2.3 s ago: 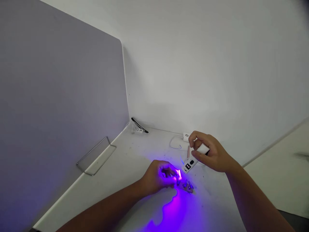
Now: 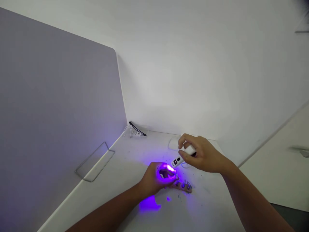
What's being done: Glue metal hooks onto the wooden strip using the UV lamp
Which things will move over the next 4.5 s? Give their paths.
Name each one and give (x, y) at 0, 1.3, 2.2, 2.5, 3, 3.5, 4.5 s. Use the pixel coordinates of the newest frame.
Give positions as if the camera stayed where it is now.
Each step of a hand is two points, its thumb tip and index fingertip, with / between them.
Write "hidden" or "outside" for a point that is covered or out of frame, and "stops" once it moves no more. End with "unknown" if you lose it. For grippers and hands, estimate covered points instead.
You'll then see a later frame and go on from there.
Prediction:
white handheld UV lamp: (183, 156) (189, 158) (187, 157) (187, 162) (188, 156) (190, 163) (188, 161)
right hand: (182, 155)/(182, 152) (186, 154)/(186, 155) (185, 154)/(185, 153) (185, 159)/(183, 157) (186, 153)/(186, 153) (188, 160)/(186, 159) (187, 158)/(186, 158)

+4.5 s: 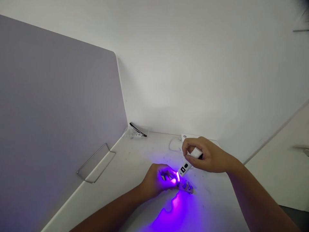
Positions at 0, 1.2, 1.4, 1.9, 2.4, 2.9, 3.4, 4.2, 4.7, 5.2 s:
white handheld UV lamp: (190, 162) (192, 151) (192, 151) (192, 150) (191, 152) stops
small metal peg with nail tip: (176, 178) (166, 185) (166, 186) (166, 185) (167, 183) (168, 181) (168, 180) stops
left hand: (179, 183)/(180, 181) (167, 194)/(168, 186) (167, 196)/(168, 186) (168, 193)/(168, 184) (170, 188)/(169, 182) (170, 189)/(168, 182) (169, 186)/(168, 180) (171, 185)/(172, 179) (171, 184)/(173, 180) (172, 182)/(172, 179)
right hand: (188, 159)/(188, 159) (188, 148)/(192, 150) (188, 148)/(192, 150) (188, 148)/(192, 151) (187, 150)/(190, 152) stops

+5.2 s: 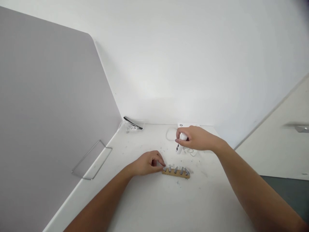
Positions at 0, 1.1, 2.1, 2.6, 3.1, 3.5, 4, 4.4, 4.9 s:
white handheld UV lamp: (182, 142) (181, 142) (186, 138) (191, 135) (194, 143) (200, 147) stops
left hand: (165, 171)/(166, 168) (166, 180)/(165, 170) (163, 177)/(163, 166) (163, 173)/(162, 158) (165, 181)/(167, 159) (166, 179)/(167, 159) (166, 178)/(169, 161) (165, 173)/(169, 163) (164, 171)/(168, 163)
right hand: (177, 141)/(181, 142) (178, 141)/(179, 141) (183, 137)/(185, 136) (188, 137)/(190, 136) (190, 143)/(193, 141) (196, 148)/(197, 140) (198, 149)/(203, 134) (198, 149)/(204, 133) (199, 152)/(198, 140)

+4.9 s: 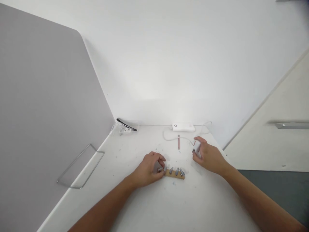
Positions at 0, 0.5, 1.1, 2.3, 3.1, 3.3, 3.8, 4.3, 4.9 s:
white handheld UV lamp: (196, 148) (197, 147) (196, 147) (196, 146) (186, 128) (176, 137) (171, 139) (172, 144) (175, 150)
small metal peg with nail tip: (165, 169) (165, 169) (165, 169) (160, 157) (162, 159) (159, 157) (162, 156) stops
left hand: (163, 173)/(166, 165) (162, 172)/(165, 162) (162, 172)/(164, 162) (162, 158)/(161, 157) (164, 159)/(163, 158) (162, 158)/(163, 157) (164, 159)/(165, 159) (164, 159)/(163, 160) (165, 159)/(163, 161)
right hand: (195, 152)/(194, 140) (196, 152)/(194, 139) (195, 152)/(194, 138) (196, 152)/(194, 138) (179, 138)/(186, 118) (171, 147)/(176, 128) (167, 142)/(169, 129) (170, 145)/(167, 133) (171, 151)/(170, 149)

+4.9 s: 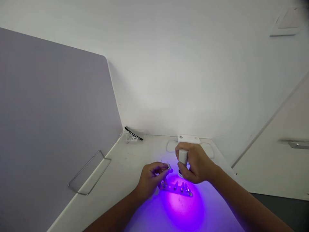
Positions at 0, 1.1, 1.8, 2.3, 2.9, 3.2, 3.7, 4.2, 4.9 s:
white handheld UV lamp: (182, 162) (178, 153) (178, 156) (177, 154) (178, 157) (179, 153) (178, 157) (186, 148) (182, 158)
right hand: (179, 162)/(178, 160) (176, 156)/(174, 148) (175, 159)/(173, 153) (174, 155)/(174, 153) (175, 157)/(173, 151) (177, 155)/(174, 145) (176, 157)/(174, 145) (182, 149)/(183, 140) (178, 160)/(174, 147)

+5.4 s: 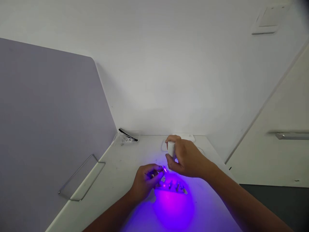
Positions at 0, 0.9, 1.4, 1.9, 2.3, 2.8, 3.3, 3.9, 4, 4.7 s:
white handheld UV lamp: (171, 154) (169, 160) (171, 158) (172, 150) (167, 154) (171, 157) (172, 150) (174, 147) (174, 147) (172, 157)
left hand: (165, 173)/(164, 174) (165, 174)/(165, 177) (165, 174)/(164, 175) (166, 173)/(165, 175) (165, 173)/(165, 173) (166, 172)/(165, 174) (170, 171)/(170, 171) (170, 172)/(170, 171) (170, 172)/(170, 172) (169, 174)/(169, 175)
right hand: (168, 156)/(165, 147) (165, 159)/(164, 149) (167, 159)/(165, 149) (168, 153)/(167, 145) (163, 156)/(165, 151) (168, 158)/(165, 146) (169, 151)/(169, 142) (170, 148)/(172, 142) (171, 150)/(172, 143) (168, 157)/(167, 147)

